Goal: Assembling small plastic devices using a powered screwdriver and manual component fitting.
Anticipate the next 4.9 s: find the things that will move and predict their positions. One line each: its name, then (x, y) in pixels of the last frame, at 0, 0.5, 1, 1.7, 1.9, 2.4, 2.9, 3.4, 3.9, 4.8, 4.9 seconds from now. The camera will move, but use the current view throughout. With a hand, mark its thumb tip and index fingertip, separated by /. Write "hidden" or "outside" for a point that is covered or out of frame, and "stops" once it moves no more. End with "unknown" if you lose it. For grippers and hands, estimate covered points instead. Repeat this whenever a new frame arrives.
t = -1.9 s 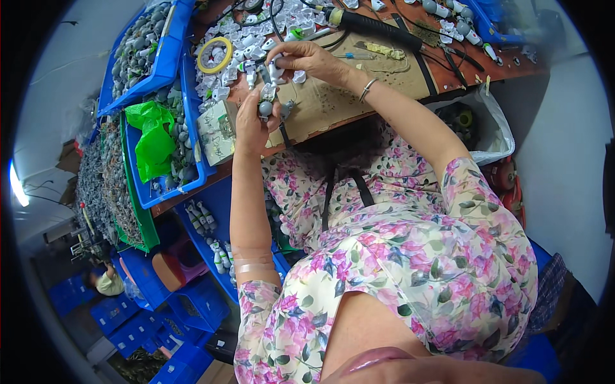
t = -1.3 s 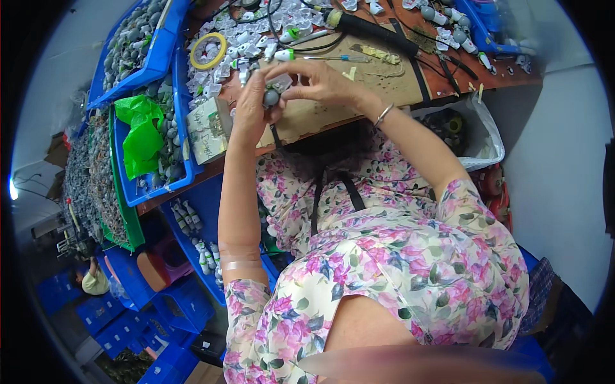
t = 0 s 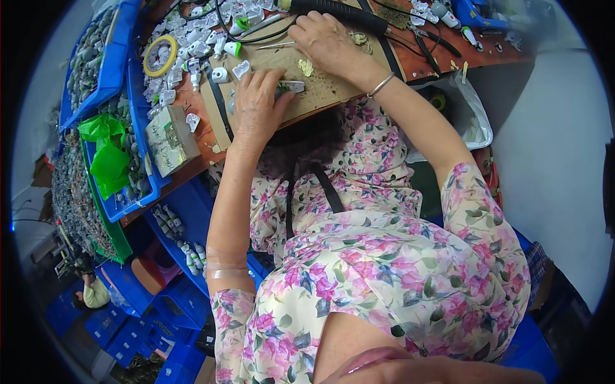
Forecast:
thin metal pick with blue handle: (288, 44) (325, 85) (317, 83) (314, 81) (313, 81) (307, 78) (307, 95) (328, 72) (298, 54) (308, 51) (302, 49)
right hand: (296, 38)/(298, 35) (341, 93)/(329, 81) (340, 94)/(325, 81) (338, 89)/(322, 80) (338, 87)/(323, 80) (325, 81)/(318, 73) (328, 111)/(323, 103) (334, 82)/(330, 70) (293, 74)/(299, 66) (295, 55)/(297, 47) (290, 53)/(292, 45)

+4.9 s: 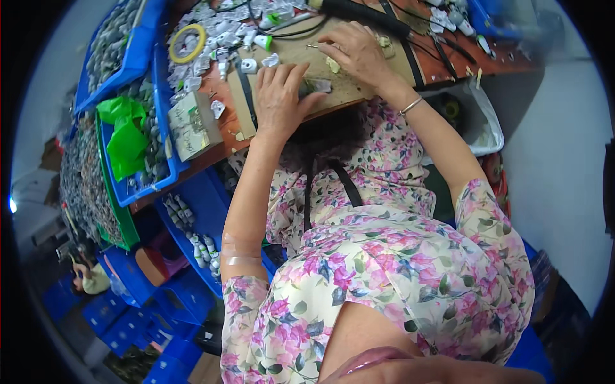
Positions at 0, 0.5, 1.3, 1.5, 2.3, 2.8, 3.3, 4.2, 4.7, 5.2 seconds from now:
grey ball-jointed plastic assembly with green and white tip: (308, 87) (299, 83) (288, 80) (287, 79) (282, 84) stops
thin metal pick with blue handle: (332, 47) (347, 55) stops
left hand: (312, 89)/(302, 67) (274, 103)/(269, 81) (280, 98)/(264, 81) (278, 98)/(259, 81) (191, 107)/(187, 97) (193, 109)/(189, 97) (191, 107)/(189, 96) (187, 109)/(187, 98) stops
right hand: (320, 49)/(322, 42) (305, 92)/(292, 68) (230, 87)/(232, 86) (216, 94)/(221, 95) (209, 103)/(218, 106) (209, 103)/(215, 107) (209, 104)/(216, 106) (296, 110)/(284, 84) (216, 95)/(213, 83) (206, 99)/(211, 97)

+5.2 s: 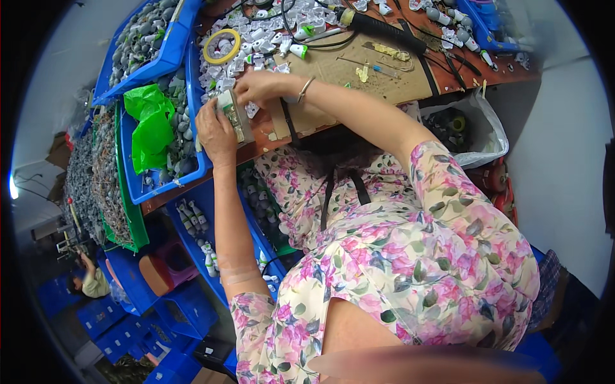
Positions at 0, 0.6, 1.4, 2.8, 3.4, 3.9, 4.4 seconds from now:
grey ball-jointed plastic assembly with green and white tip: (290, 99) (302, 98) (395, 70) (419, 85) (407, 96) stops
small white plastic shell: (266, 77) (266, 77) (264, 75) (310, 99) stops
left hand: (219, 111)/(214, 99) (294, 106)/(292, 86) (269, 82)/(264, 70) (266, 71)/(264, 68) (289, 96)/(290, 91) (308, 105)/(303, 96) (307, 108)/(307, 99)
right hand: (237, 102)/(240, 101) (318, 98)/(313, 90) (400, 58)/(395, 67) (432, 77)/(425, 86) (420, 85)/(411, 91) (420, 90)/(411, 96) (417, 91)/(408, 98)

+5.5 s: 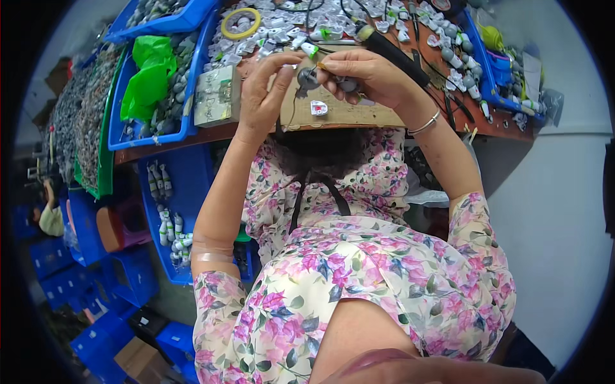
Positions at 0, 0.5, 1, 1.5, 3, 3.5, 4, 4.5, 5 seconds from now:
grey ball-jointed plastic assembly with green and white tip: (325, 81) (308, 114) (312, 124) (315, 126) (313, 128) (316, 123) (312, 124) (317, 124) (312, 120)
left hand: (292, 72)/(295, 63) (291, 98)/(294, 99) (292, 103)/(299, 106) (300, 108)/(304, 110) (306, 115)/(316, 113) (307, 109)/(319, 111) (297, 104)/(302, 97) (311, 110)/(320, 95) (305, 106)/(307, 96)
right hand: (328, 62)/(323, 81) (305, 88)/(309, 103) (308, 97)/(313, 111) (314, 100)/(317, 112) (316, 106)/(327, 102) (319, 104)/(331, 102) (319, 103)/(331, 103) (319, 103)/(330, 105) (311, 102)/(317, 103)

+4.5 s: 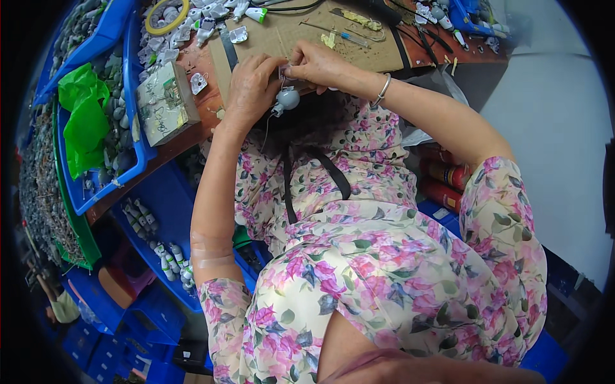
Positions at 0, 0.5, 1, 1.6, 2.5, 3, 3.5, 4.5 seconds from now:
grey ball-jointed plastic assembly with green and white tip: (289, 94) (282, 92) (285, 92) (283, 87) (274, 86) (274, 87) (272, 87) (252, 89)
black electric screwdriver: (370, 8) (370, 8) (370, 8) (370, 8) (370, 8) (370, 8) (370, 8) outside
small white plastic shell: (285, 71) (277, 69) (270, 70) (268, 70) (271, 72) (270, 73) (270, 74) (250, 86)
left hand: (278, 81)/(283, 62) (270, 79)/(268, 67) (268, 73)/(270, 69) (264, 71)/(266, 67) (266, 72)/(270, 68) (265, 73)/(269, 67) (264, 74)/(268, 68) (238, 68)/(256, 66)
right hand: (284, 70)/(297, 70) (276, 72)/(282, 71) (278, 73)/(275, 73) (293, 85)/(291, 67) (277, 67)/(275, 59) (275, 70)/(276, 60) (274, 72)/(279, 57) outside

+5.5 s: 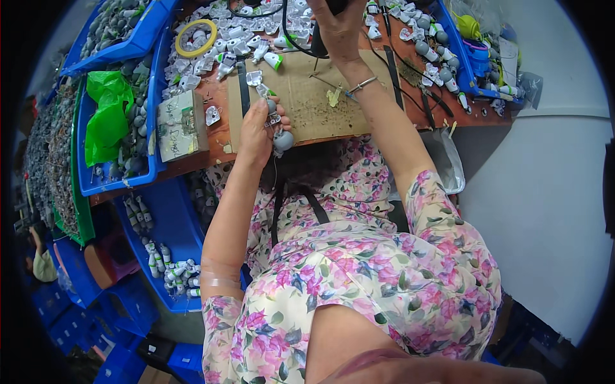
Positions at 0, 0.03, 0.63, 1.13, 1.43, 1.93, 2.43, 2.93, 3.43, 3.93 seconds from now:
grey ball-jointed plastic assembly with green and white tip: (275, 121) (275, 121) (254, 111) (240, 105) (284, 118) (277, 117) stops
black electric screwdriver: (327, 19) (325, 19) (338, 10) outside (363, 13) (290, 42) (279, 55) (273, 57) (304, 53) (301, 52)
left hand: (261, 99)/(276, 101) (261, 99)/(276, 101) (237, 94)/(241, 82) (252, 84)/(247, 67) (270, 94)/(281, 93) (261, 95)/(278, 96) unknown
right hand: outside outside (288, 10)/outside (275, 5)/outside (330, 9)/outside (269, 35)/outside (250, 46)/outside (244, 54)/outside (284, 59)/(336, 1) (280, 56)/(327, 6)

